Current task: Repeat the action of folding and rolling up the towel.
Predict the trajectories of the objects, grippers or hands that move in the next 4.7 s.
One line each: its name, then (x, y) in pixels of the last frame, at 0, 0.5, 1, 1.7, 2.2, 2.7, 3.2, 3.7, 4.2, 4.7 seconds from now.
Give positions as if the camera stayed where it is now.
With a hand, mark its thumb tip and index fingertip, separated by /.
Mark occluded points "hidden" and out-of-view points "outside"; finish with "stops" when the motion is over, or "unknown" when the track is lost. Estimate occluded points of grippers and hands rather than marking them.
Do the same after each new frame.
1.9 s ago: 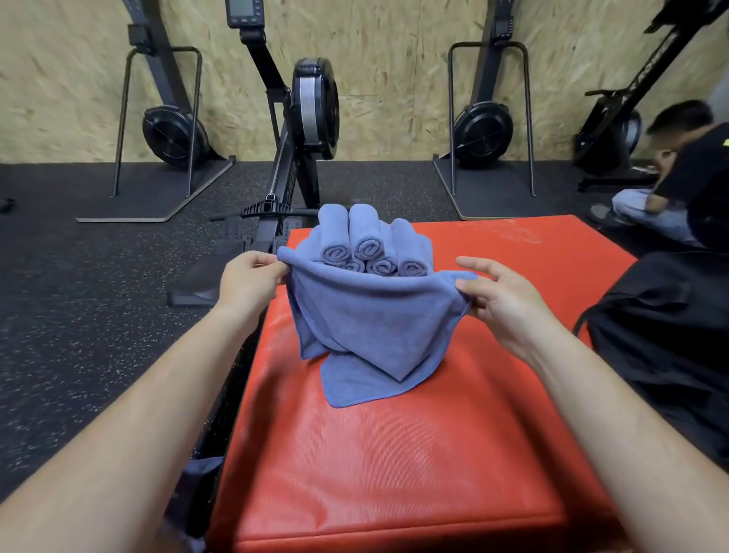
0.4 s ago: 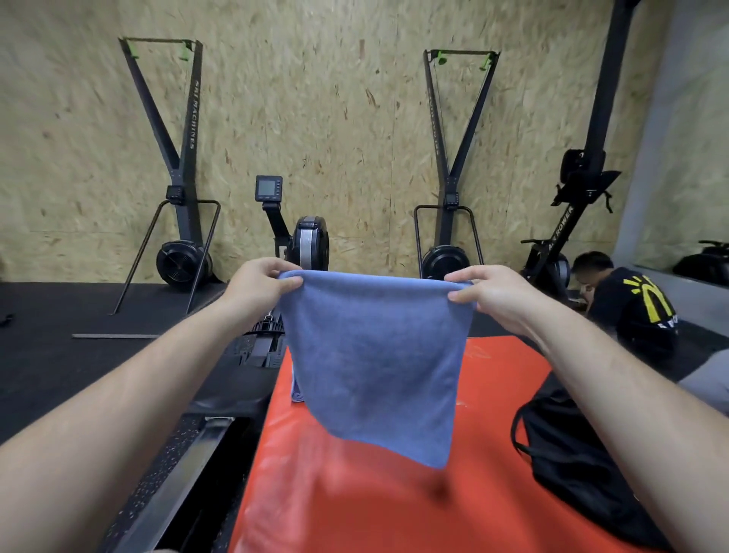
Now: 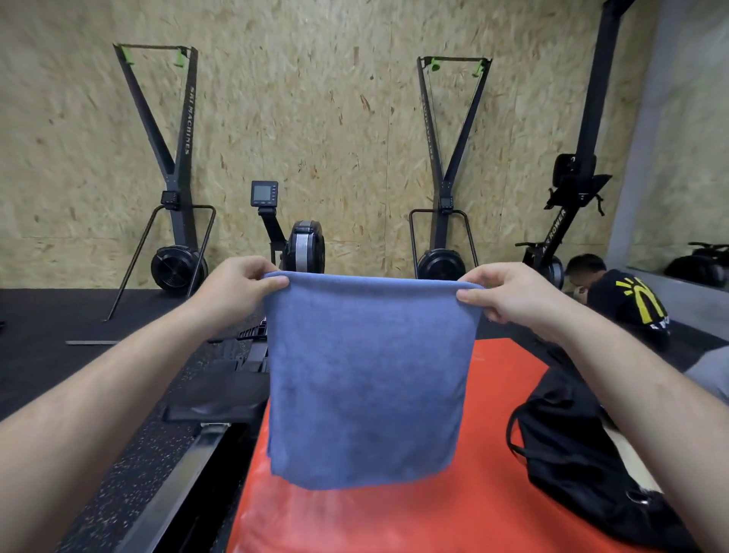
blue microfiber towel: (369, 376) (359, 373) (363, 450) (362, 463) (365, 493) (369, 512) (370, 516) (370, 510) (369, 508) (370, 479)
left hand: (285, 277)/(281, 285) (286, 319)/(285, 323) (297, 468)/(291, 475) (361, 484)/(352, 455) (370, 529)/(362, 496) (339, 445)/(340, 435) (330, 431)/(322, 434) (314, 419)/(310, 420) (314, 422)/(312, 424) (303, 399)/(302, 400)
right hand: (460, 296)/(457, 294) (437, 328)/(433, 331) (437, 471)/(435, 473) (380, 493)/(388, 459) (381, 531)/(391, 492) (405, 439)/(398, 425) (413, 432)/(419, 429) (418, 423)/(426, 425) (419, 421)/(420, 421) (429, 402)/(425, 394)

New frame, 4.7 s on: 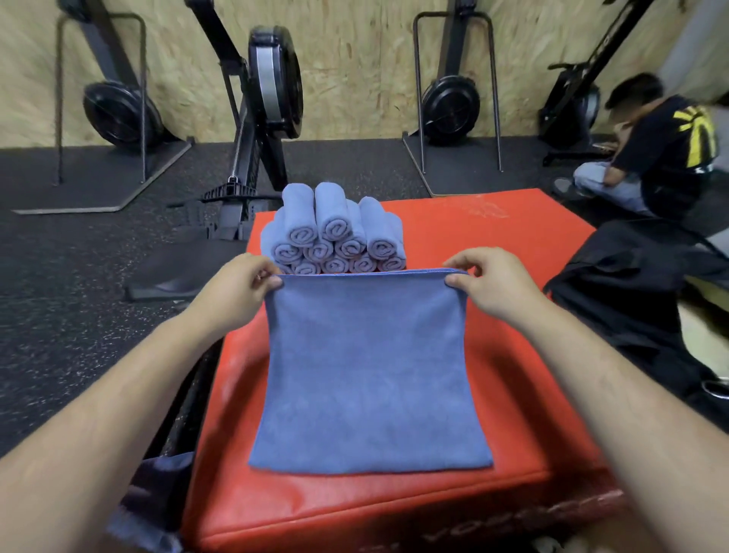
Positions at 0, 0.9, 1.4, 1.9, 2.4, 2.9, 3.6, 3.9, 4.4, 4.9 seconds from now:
blue microfiber towel: (369, 372) (369, 352) (370, 381) (368, 352) (366, 351) (366, 351) (367, 344) (368, 356) stops
left hand: (273, 281)/(273, 283) (262, 347)/(258, 349) (272, 360)/(268, 362) (284, 320)/(282, 321) (369, 345)/(370, 322) (317, 346)/(307, 318) (339, 345)/(341, 331) (348, 383)/(340, 367) (353, 455)/(339, 432) (334, 433)/(331, 426)
right hand: (450, 280)/(444, 269) (484, 365)/(481, 359) (470, 357)/(465, 356) (443, 314)/(441, 316) (372, 347)/(369, 320) (419, 340)/(423, 315) (340, 361)/(363, 346) (379, 369)/(378, 342) (404, 454)/(402, 425) (418, 423)/(406, 414)

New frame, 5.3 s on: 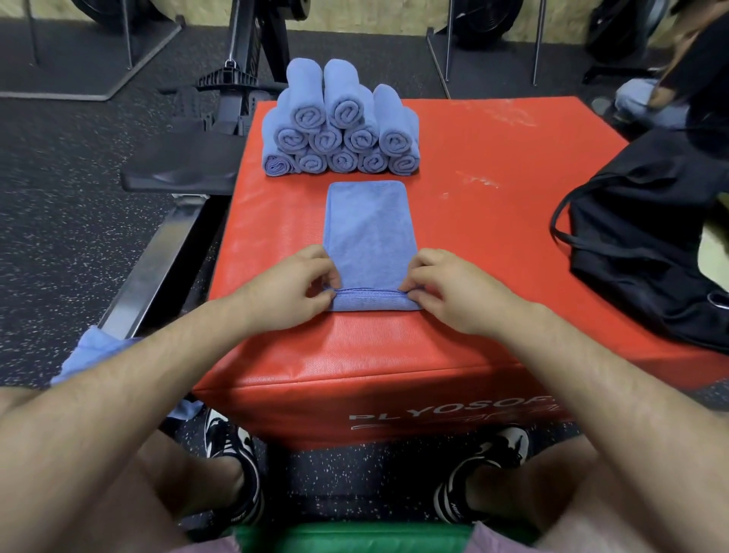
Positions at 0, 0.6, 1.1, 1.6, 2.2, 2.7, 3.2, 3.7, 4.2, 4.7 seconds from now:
blue microfiber towel: (370, 246) (371, 245) (374, 245) (375, 245) (374, 246) (375, 265) (377, 248) (378, 265) (379, 247) (377, 187)
left hand: (327, 294)/(335, 288) (337, 306)/(338, 290) (329, 271)/(340, 270) (335, 282)/(343, 263) (346, 268)/(348, 260) (343, 275)/(345, 262) (359, 252)/(358, 240) (361, 270)/(367, 246) (370, 261)/(371, 224) (357, 204)/(349, 166)
right hand: (413, 294)/(404, 293) (419, 300)/(410, 291) (422, 280)/(403, 278) (419, 288)/(407, 271) (412, 279)/(398, 269) (416, 283)/(403, 267) (407, 264)/(402, 250) (408, 271)/(397, 253) (395, 261)/(391, 230) (407, 203)/(415, 167)

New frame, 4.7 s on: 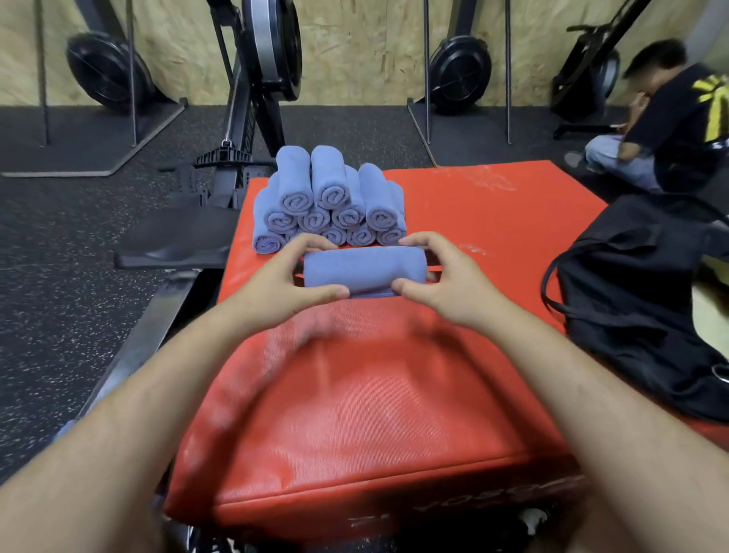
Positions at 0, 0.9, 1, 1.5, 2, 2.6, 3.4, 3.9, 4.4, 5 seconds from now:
blue microfiber towel: (364, 270) (364, 214) (358, 212) (356, 175) (362, 155) (365, 172) stops
blue microfiber towel: (64, 431) (64, 431) (64, 431) (64, 431) (64, 431) (64, 431) (64, 431) (62, 479) (49, 391) (235, 230)
left hand: (345, 292)/(335, 254) (349, 224)/(343, 213) (355, 227)/(343, 205) (355, 213)/(341, 172) (361, 173)/(356, 171) (331, 212)/(337, 199) (90, 399)/(91, 376) (51, 480)/(40, 490) (51, 346)/(56, 339) (225, 153)/(230, 155)
right hand: (395, 287)/(401, 251) (388, 256)/(386, 223) (366, 257)/(370, 228) (368, 219)/(370, 204) (375, 165)/(377, 167) (351, 195)/(356, 188) (96, 387)/(101, 367) (73, 449)/(89, 434) (68, 343)/(81, 339) (256, 176)/(251, 150)

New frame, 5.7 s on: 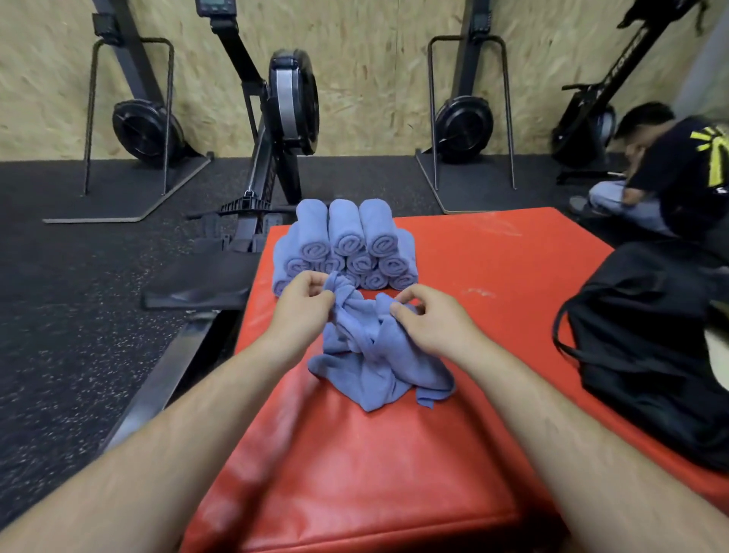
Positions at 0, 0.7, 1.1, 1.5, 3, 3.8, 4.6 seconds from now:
blue microfiber towel: (374, 348) (388, 326) (419, 313) (394, 266) (388, 257) (362, 252) (366, 370)
left hand: (329, 300)/(335, 289) (306, 259)/(300, 260) (278, 174)/(269, 176) (284, 138)/(266, 112) (237, 117)/(234, 96) (223, 125)/(231, 123) (279, 359)/(279, 368)
right hand: (394, 305)/(395, 307) (478, 267)/(476, 275) (478, 235)/(464, 220) (517, 175)/(482, 139) (544, 159)/(548, 104) (513, 141)/(506, 142) (479, 375)/(477, 386)

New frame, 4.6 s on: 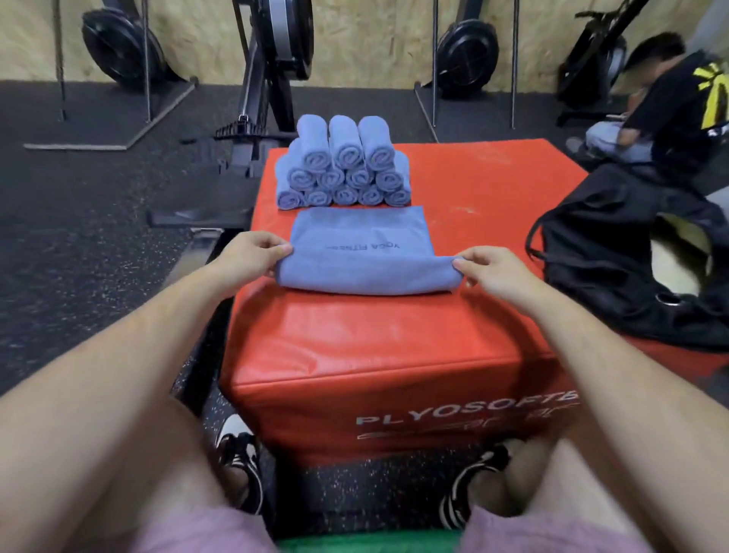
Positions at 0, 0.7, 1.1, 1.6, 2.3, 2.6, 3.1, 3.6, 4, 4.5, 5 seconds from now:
blue microfiber towel: (364, 253) (362, 274) (367, 306) (370, 315) (371, 296) (371, 299) (371, 286) (371, 272) (378, 244) (373, 136) (372, 279)
left hand: (289, 250)/(289, 256) (333, 282)/(329, 252) (336, 286)/(333, 272) (316, 255)/(314, 245) (308, 221)/(302, 224) (310, 226)/(309, 231) (308, 211)/(300, 211) (286, 202)/(289, 198) (270, 135)/(267, 140) (260, 85)/(261, 86) (282, 284)/(278, 284)
right hand: (459, 264)/(457, 274) (394, 288)/(397, 260) (398, 311)/(407, 290) (412, 261)/(412, 248) (421, 217)/(432, 219) (417, 224)/(424, 222) (425, 211)/(431, 210) (453, 203)/(450, 192) (493, 141)/(491, 147) (498, 82)/(491, 81) (462, 297)/(460, 294)

